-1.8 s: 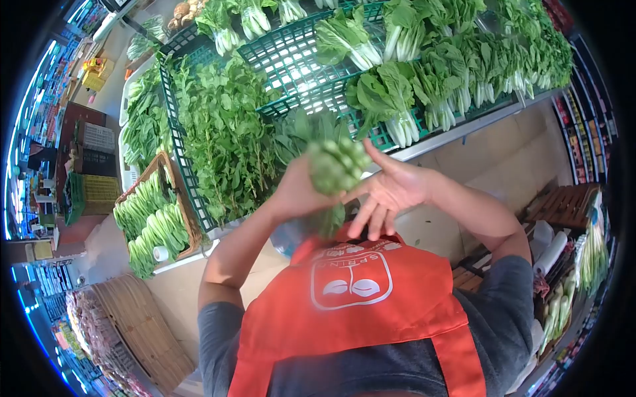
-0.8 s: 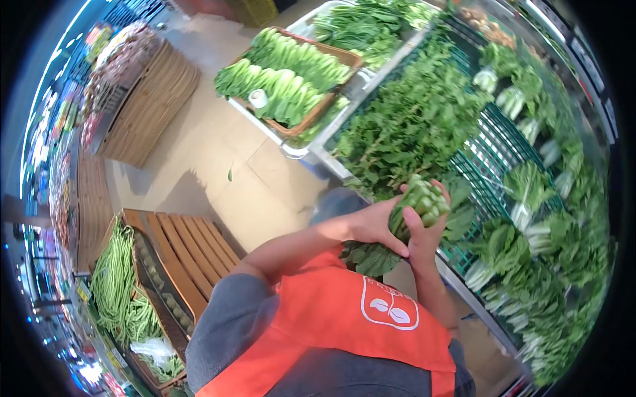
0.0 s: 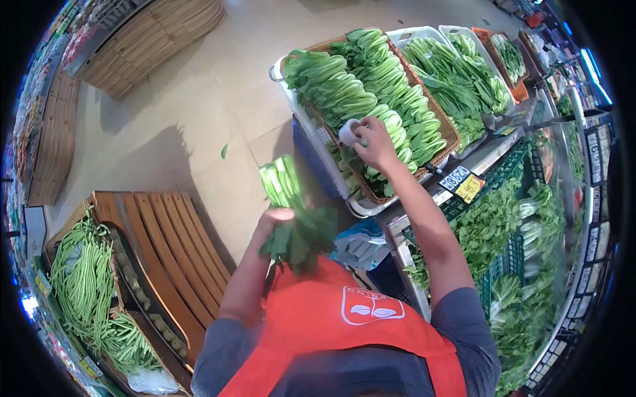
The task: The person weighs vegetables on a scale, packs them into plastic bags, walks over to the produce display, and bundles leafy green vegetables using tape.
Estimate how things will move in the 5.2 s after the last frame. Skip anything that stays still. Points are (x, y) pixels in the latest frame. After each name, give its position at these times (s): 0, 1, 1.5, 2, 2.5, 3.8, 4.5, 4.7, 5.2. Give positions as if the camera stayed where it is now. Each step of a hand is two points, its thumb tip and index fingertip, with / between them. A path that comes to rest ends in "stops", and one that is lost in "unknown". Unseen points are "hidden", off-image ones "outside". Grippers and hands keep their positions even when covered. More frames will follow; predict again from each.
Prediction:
bunch of choy sum: (291, 215) (442, 302) (458, 332) (445, 292) (434, 301) (437, 319) (463, 329) (441, 345) (415, 327)
roll of white tape: (351, 132) (460, 302) (473, 319) (445, 336) (428, 341) (421, 352) (425, 323) (441, 310) (461, 310)
left hand: (288, 212)/(302, 192) (440, 312)/(451, 292) (457, 341)/(467, 325) (440, 306)/(453, 298) (434, 318)/(448, 313) (432, 339)/(446, 336) (457, 336)/(470, 324) (430, 360)/(437, 346) (419, 339)/(422, 323)
right hand: (359, 142)/(357, 137) (464, 313)/(471, 297) (479, 326)/(481, 322) (463, 330)/(461, 325) (450, 337)/(449, 332) (434, 350)/(436, 354) (424, 332)/(425, 324) (433, 321)/(440, 311) (461, 323)/(457, 315)

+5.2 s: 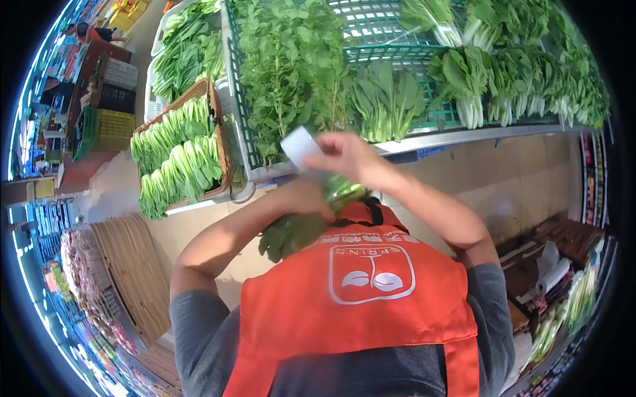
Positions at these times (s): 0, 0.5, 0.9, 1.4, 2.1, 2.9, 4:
bunch of choy sum: (310, 216) (313, 179) (335, 184) (343, 185) (358, 181) (380, 162) outside
roll of white tape: (301, 149) (379, 204) (374, 190) (373, 184) (381, 179) (396, 166) (478, 177)
left hand: (334, 216)/(331, 195) (332, 178)/(327, 156) (339, 181)/(349, 160) (346, 197)/(344, 164) (349, 174)/(356, 162) (386, 183)/(372, 132) (362, 12)/(368, 11)
right hand: (308, 161)/(306, 159) (393, 207)/(377, 206) (375, 192)/(372, 195) (365, 176)/(367, 188) (371, 176)/(375, 179) (382, 171)/(389, 172) (478, 173)/(473, 183)

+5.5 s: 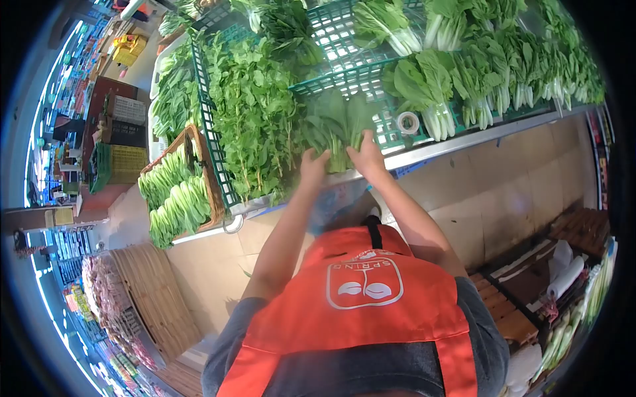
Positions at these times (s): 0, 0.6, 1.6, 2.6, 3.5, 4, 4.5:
left hand: (325, 152)/(315, 151) (323, 130)/(329, 132) (344, 163)/(335, 146) (336, 143)/(355, 148) (340, 142)/(353, 150) (338, 142)/(354, 149) (370, 169)/(360, 150)
right hand: (349, 149)/(362, 136) (354, 149)/(363, 132) (352, 166)/(366, 138) (350, 152)/(336, 141) (348, 163)/(352, 160) (368, 141)/(381, 135) (343, 160)/(337, 159)

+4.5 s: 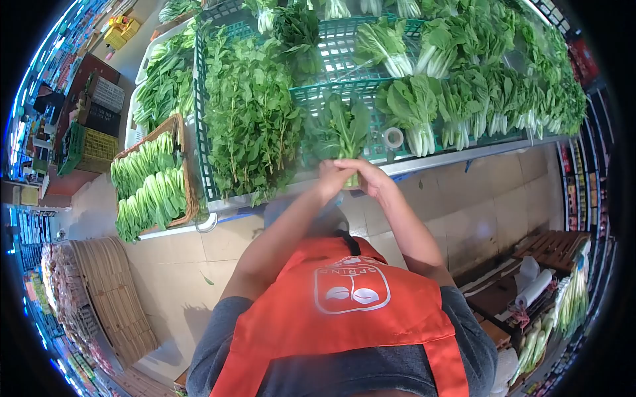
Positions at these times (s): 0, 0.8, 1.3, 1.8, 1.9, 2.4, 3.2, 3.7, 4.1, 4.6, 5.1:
roll of white tape: (393, 138) (393, 138) (393, 138) (393, 138) (393, 138) (393, 138) (393, 138) (393, 137) (384, 151) (375, 162) (357, 174)
bunch of choy sum: (345, 137) (356, 153) (363, 231) (353, 214) (360, 220) (347, 219) (363, 205) (331, 208) (306, 223) (310, 196) (316, 192)
left hand: (359, 174)/(349, 157) (355, 212)/(338, 164) (351, 245)/(379, 207) (357, 214)/(364, 195) (371, 216)/(374, 207) (352, 205)/(354, 208) (368, 234)/(346, 170) (332, 203)/(341, 187) (325, 226)/(336, 200) (330, 202)/(323, 170) (319, 217)/(339, 159)
right hand: (339, 161)/(330, 162) (365, 167)/(351, 167) (374, 195)/(339, 231) (355, 202)/(375, 172) (359, 199)/(366, 186) (338, 198)/(337, 201) (353, 210)/(365, 177) (393, 155)/(396, 140) (387, 162)/(391, 144) (387, 168)/(382, 153) (362, 183)/(362, 164)

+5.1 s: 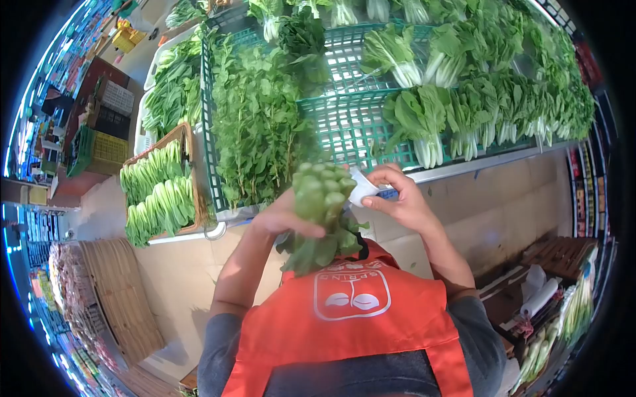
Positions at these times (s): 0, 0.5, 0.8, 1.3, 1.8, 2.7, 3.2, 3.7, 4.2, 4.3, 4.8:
roll of white tape: (363, 190) (374, 185) (376, 190) (353, 188) (349, 195) (343, 209) (326, 185) (300, 201) (327, 221) (331, 243) (368, 254)
bunch of choy sum: (320, 213) (326, 198) (323, 198) (300, 171) (302, 163) (323, 254) (330, 258) (331, 258) (335, 258) (311, 274) (324, 251)
left hand: (322, 239)/(343, 179) (325, 208)/(337, 161) (331, 202)/(338, 166) (334, 175)/(331, 159) (337, 168)/(340, 129) (342, 271)/(347, 228) (348, 283)/(337, 227) (347, 278)/(332, 246) (360, 268)/(356, 239) (353, 255)/(360, 232) (336, 259)/(345, 229)
right hand: (366, 203)/(367, 184) (375, 190)/(369, 167) (378, 185)/(375, 180) (347, 171)/(351, 181) (348, 157)/(357, 172) (343, 222)/(337, 206) (330, 220)/(314, 183) (303, 223)/(281, 193) (327, 232)/(314, 215) (331, 258)/(321, 249) (369, 255)/(362, 245)

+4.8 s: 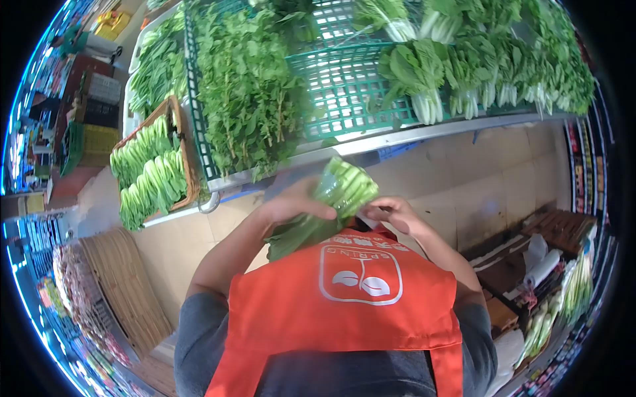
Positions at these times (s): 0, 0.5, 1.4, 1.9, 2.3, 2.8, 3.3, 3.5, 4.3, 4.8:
roll of white tape: (370, 215) (369, 212) (367, 206) (371, 196) (375, 202) (377, 192) (371, 199) (369, 186) (361, 161) (354, 81)
bunch of choy sum: (323, 208) (338, 204) (331, 197) (327, 194) (330, 196) (333, 183) (325, 190) (325, 194) (330, 170) (300, 126)
left hand: (337, 216)/(345, 184) (340, 242)/(323, 189) (336, 211)/(345, 163) (331, 183)/(351, 157) (333, 183)/(339, 166) (353, 180)/(351, 157) (359, 186)/(346, 150) (357, 191)/(337, 150) (342, 153)/(348, 129) (304, 69)/(328, 91)
right hand: (372, 215)/(364, 203) (355, 197)/(349, 192) (362, 193)/(358, 190) (373, 197)/(367, 180) (371, 191)/(364, 186) (373, 187)/(367, 179) (369, 188)/(363, 185) (363, 178)/(359, 170) (358, 148)/(356, 147) (338, 124)/(319, 79)

